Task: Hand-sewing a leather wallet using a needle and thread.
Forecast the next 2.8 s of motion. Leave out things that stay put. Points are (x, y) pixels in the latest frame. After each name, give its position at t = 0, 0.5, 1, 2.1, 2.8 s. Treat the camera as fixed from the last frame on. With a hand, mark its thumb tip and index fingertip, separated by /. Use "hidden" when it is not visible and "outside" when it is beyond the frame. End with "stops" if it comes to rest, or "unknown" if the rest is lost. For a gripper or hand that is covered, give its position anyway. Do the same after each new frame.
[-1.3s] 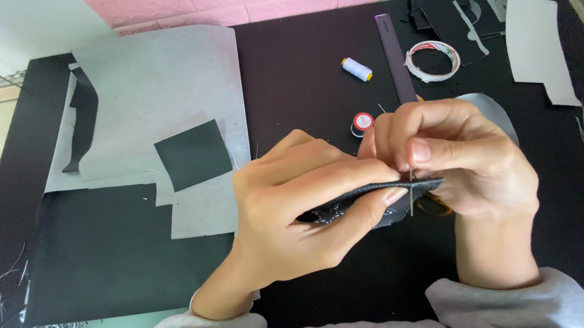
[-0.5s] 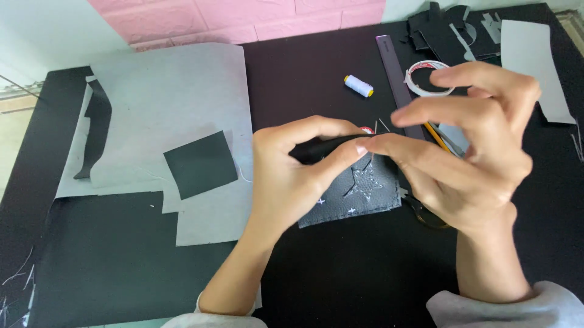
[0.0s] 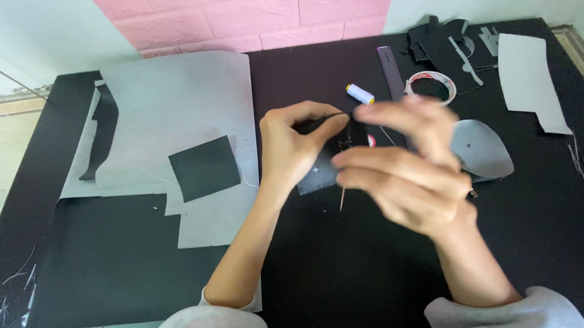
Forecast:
black leather wallet with stitched stars: (328, 154) (277, 123) (302, 141) (341, 156) (340, 144)
threaded sewing needle: (342, 196) hidden hidden (381, 162) (367, 160)
left hand: (344, 119)/(344, 119) (270, 88)/(272, 90) (306, 105)/(307, 104) (346, 122)/(345, 110) (343, 116)/(341, 113)

